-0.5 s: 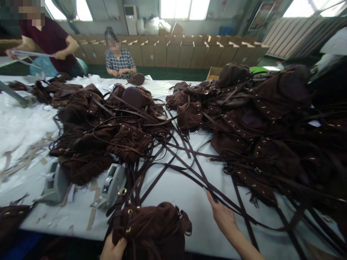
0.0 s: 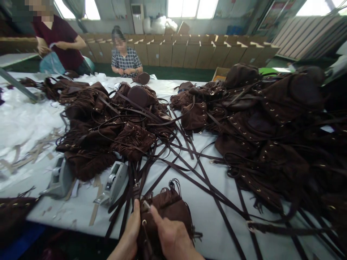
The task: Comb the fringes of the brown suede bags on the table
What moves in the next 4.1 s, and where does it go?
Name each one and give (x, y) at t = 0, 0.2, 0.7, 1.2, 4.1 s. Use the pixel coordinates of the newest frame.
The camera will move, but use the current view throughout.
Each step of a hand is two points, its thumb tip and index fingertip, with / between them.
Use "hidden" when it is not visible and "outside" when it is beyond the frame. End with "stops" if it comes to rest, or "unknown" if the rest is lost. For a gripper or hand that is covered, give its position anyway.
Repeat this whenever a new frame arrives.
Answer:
brown suede fringed bag: (164, 222) (160, 228) (164, 228) (168, 228) (164, 213)
small silver comb: (146, 206) (166, 192) (184, 185) (207, 183) (189, 184)
right hand: (164, 223)/(156, 203) (179, 211)/(167, 194) (190, 200)/(188, 186) (211, 194)/(203, 181) (197, 194)/(192, 183)

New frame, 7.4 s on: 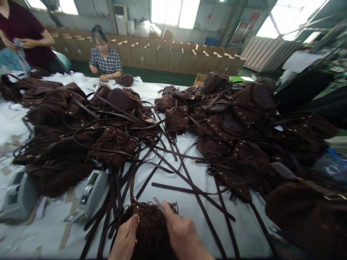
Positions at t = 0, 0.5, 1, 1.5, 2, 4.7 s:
brown suede fringed bag: (151, 231) (143, 227) (137, 232) (131, 237) (136, 222) (133, 219)
small silver comb: (158, 204) (184, 194) (180, 188) (156, 196) (162, 179) hidden
left hand: (138, 212)/(142, 226) (119, 209)/(121, 214) unknown
right hand: (176, 222)/(167, 202) (197, 215)/(186, 199) (190, 204)/(182, 189) (169, 203)/(160, 193) (175, 189)/(165, 178) unknown

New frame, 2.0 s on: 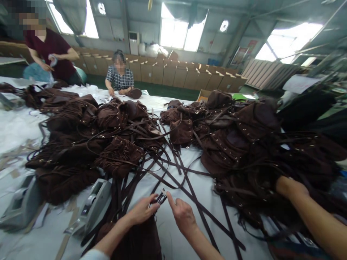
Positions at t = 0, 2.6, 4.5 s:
brown suede fringed bag: (136, 240) (134, 236) (146, 245)
small silver comb: (165, 193) hidden (183, 204)
left hand: (157, 203)/(157, 199) (176, 203)/(176, 200) (121, 222)/(135, 229)

